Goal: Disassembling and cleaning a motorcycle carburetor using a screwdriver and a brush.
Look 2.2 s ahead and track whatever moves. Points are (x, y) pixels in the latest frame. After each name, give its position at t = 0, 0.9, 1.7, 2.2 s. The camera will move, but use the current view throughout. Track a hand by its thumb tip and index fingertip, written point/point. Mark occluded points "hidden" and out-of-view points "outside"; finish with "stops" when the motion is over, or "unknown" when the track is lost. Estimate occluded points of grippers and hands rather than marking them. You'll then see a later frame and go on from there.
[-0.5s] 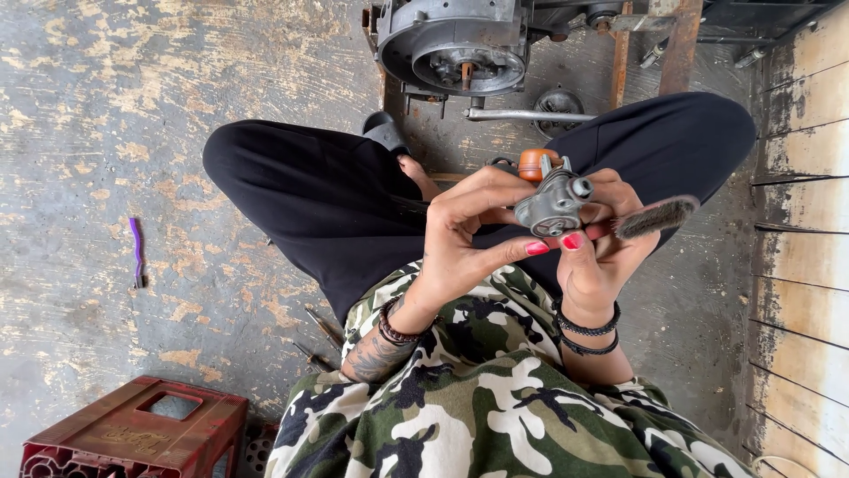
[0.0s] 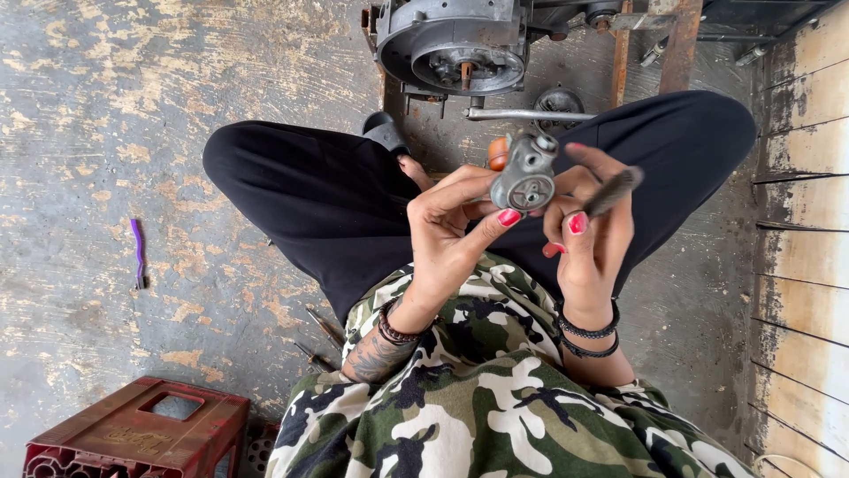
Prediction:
gray metal carburetor: (525, 174) (512, 169) (502, 165) (515, 172)
wire brush with reddish handle: (597, 203) (539, 205) (534, 206) (531, 213)
left hand: (521, 211)/(516, 180) (508, 206)/(498, 175) (497, 202)/(487, 172) (502, 207)/(498, 183)
right hand: (578, 216)/(572, 159) (552, 221)/(555, 193) (546, 214)/(557, 202) (535, 212)/(550, 205)

